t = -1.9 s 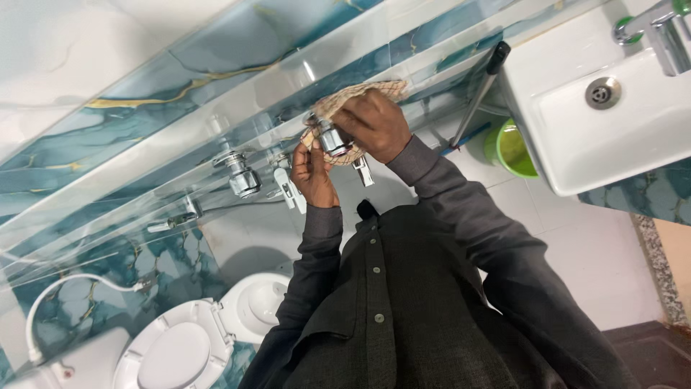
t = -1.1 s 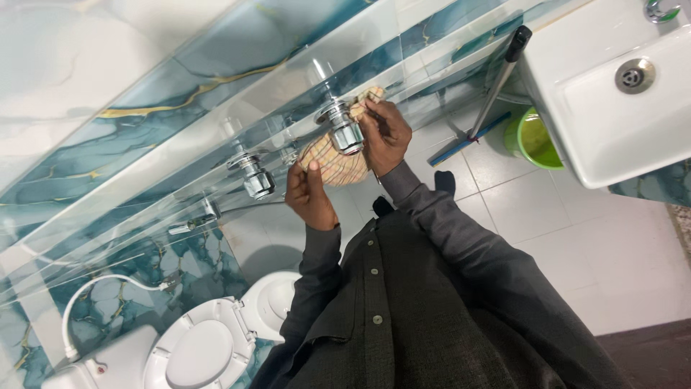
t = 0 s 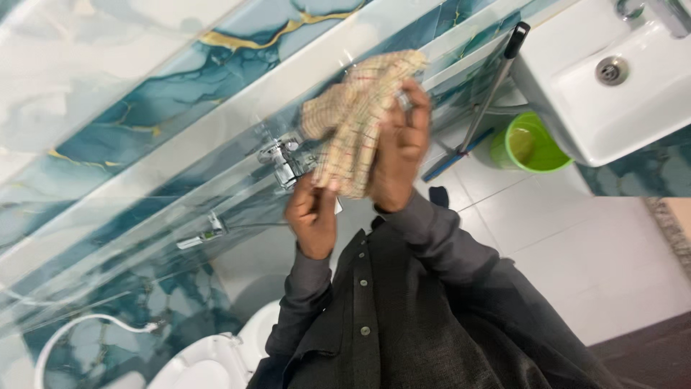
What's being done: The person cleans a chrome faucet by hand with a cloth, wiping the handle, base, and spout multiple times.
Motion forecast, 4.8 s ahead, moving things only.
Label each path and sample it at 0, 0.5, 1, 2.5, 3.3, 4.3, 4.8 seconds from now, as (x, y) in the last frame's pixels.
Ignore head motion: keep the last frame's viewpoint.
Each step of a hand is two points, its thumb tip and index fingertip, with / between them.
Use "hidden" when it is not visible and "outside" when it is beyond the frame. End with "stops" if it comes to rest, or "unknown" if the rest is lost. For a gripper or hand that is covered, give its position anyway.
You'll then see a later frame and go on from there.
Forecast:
beige checkered cloth: (356, 119) (394, 100) (331, 105) (386, 143) (344, 111) (351, 107) (336, 116)
left hand: (334, 183)/(326, 167) (407, 145)/(425, 134) (392, 137)/(401, 123) (389, 183)/(382, 168) (320, 143)/(309, 123) (225, 148)/(226, 146) (282, 116)/(280, 111)
right hand: (385, 117)/(392, 88) (335, 150)/(306, 136) (343, 123)/(319, 110) (409, 137)/(407, 102) (347, 112)/(356, 83) (322, 137)/(311, 130) (356, 106)/(366, 91)

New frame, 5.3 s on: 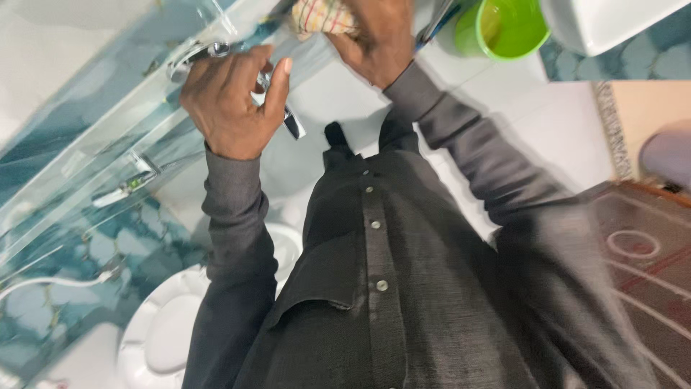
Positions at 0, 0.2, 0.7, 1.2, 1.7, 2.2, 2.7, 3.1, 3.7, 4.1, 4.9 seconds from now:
beige checkered cloth: (322, 17) (315, 50) (312, 42) (424, 46) (337, 30) (343, 50) (370, 100) (476, 108) (474, 103) (311, 42) (319, 17)
left hand: (285, 65)/(274, 58) (283, 67)/(268, 62) (280, 76)/(265, 69) (270, 78)/(259, 75) (256, 88)/(249, 86) (245, 90)/(242, 91) (240, 87)/(240, 88) (238, 88)/(239, 91) stops
right hand: (313, 27)/outside (323, 14)/outside (336, 28)/outside (395, 68)/(404, 35) (369, 4)/outside (364, 37)/(338, 18) (396, 63)/(365, 45) (473, 76)/(432, 61) (484, 80)/(465, 48) (332, 62)/(324, 27) (314, 55)/(320, 10)

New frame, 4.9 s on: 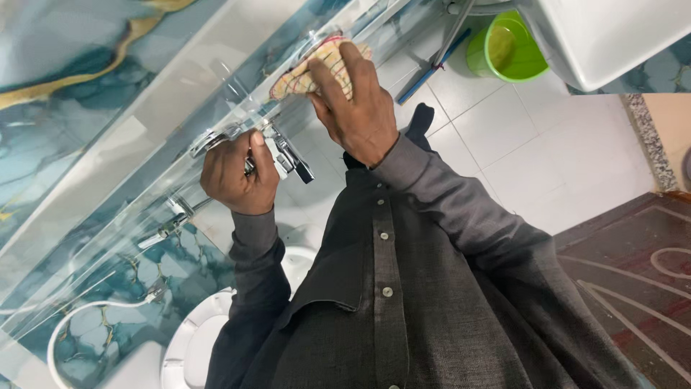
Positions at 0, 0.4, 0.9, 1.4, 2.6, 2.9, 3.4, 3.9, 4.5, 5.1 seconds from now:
beige checkered cloth: (318, 69) (307, 87) (333, 99) (333, 76) (331, 74) (335, 77) (330, 93) (337, 125) (321, 121) (327, 104)
left hand: (254, 134)/(254, 138) (251, 135)/(251, 137) (252, 133)/(253, 135) (251, 137)/(251, 137) (246, 137)/(249, 139) (245, 140)/(249, 142) stops
right hand: (317, 99)/(318, 66) (321, 106)/(325, 66) (339, 125)/(332, 91) (324, 122)/(311, 84) (329, 126)/(321, 84) (330, 123)/(317, 83) (338, 128)/(328, 96) (362, 107)/(347, 81) (366, 91)/(326, 82) (356, 74)/(319, 75)

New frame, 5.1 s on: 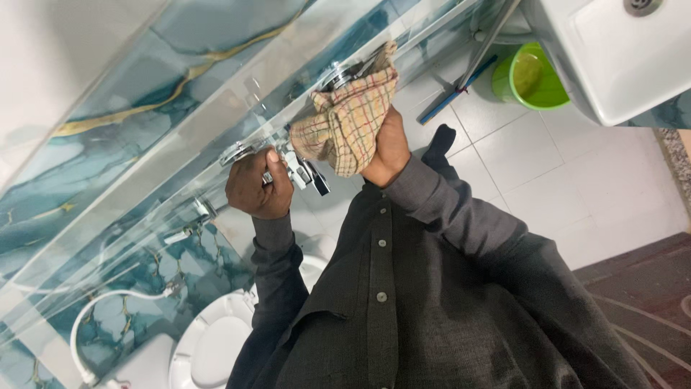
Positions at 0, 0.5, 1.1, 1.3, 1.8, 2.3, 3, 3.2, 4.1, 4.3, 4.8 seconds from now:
beige checkered cloth: (345, 119) (453, 131) (364, 100) (365, 87) (335, 108) (337, 121) (421, 156) (367, 185) (387, 164) (397, 151) (342, 103)
left hand: (269, 151)/(271, 148) (269, 152)/(271, 152) (268, 153)/(271, 154) (266, 154)/(269, 152) (265, 149)/(268, 150) (263, 151)/(264, 153) (311, 176)/(303, 162) (380, 215)/(364, 171) (329, 154)/(348, 149) (332, 131)/(352, 122) (332, 137)/(349, 107)
right hand: (374, 93)/(341, 92) (429, 135)/(407, 114) (344, 145)/(321, 119) (347, 144)/(322, 120) (337, 139)/(333, 100) (348, 132)/(331, 107) (454, 158)/(416, 141) (398, 200)/(383, 166) (454, 149)/(446, 139) (454, 107)/(446, 104) (345, 147)/(340, 112)

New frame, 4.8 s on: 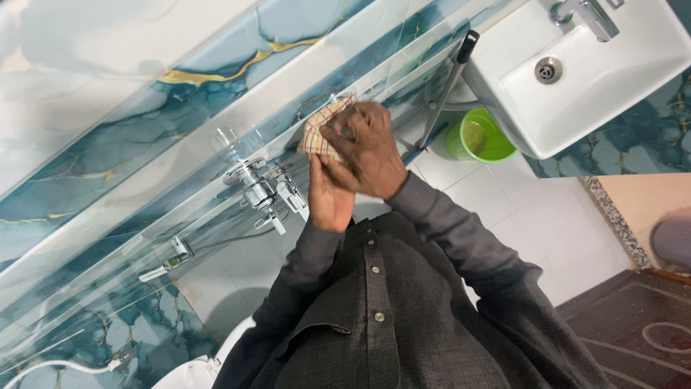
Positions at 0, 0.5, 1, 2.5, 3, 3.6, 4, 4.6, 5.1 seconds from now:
beige checkered cloth: (326, 125) (333, 129) (358, 140) (348, 141) (358, 137) (335, 136) (315, 154) (304, 150) (347, 105)
left hand: (315, 156)/(330, 132) (316, 151)/(336, 131) (343, 142)/(339, 127) (335, 159)/(317, 145) (321, 152)/(328, 139) (281, 167)/(281, 157) (277, 169)/(277, 162) (280, 163)/(273, 148) (303, 174)/(300, 175)
right hand: (329, 160)/(326, 128) (325, 159)/(322, 133) (386, 128)/(365, 118) (376, 149)/(369, 150) (400, 141)/(393, 134) (388, 112)/(381, 94) (354, 137)/(354, 123) (348, 126)/(335, 111) (290, 169)/(271, 150)

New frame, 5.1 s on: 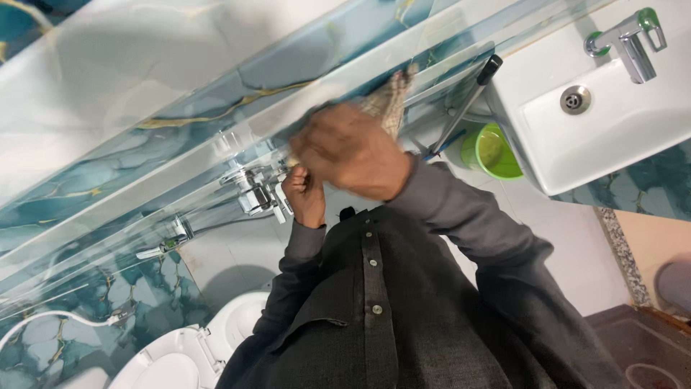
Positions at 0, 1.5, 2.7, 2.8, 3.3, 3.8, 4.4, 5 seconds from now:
beige checkered cloth: (378, 108) (328, 147) (333, 151) (325, 161) (375, 125) (330, 168) (324, 144) (336, 134)
left hand: (320, 169)/(317, 171) (398, 122)/(394, 121) (285, 176)/(282, 163) (297, 176)/(295, 164) (336, 165)/(334, 161) (303, 186)/(306, 175) (394, 98)/(398, 79) (408, 114)/(406, 119)
right hand: (318, 165)/(304, 144) (356, 159)/(349, 144) (386, 94)/(388, 94) (351, 106)/(353, 104) (326, 165)/(329, 163) (327, 143)/(323, 134) (381, 141)/(375, 132) (336, 198)/(331, 196)

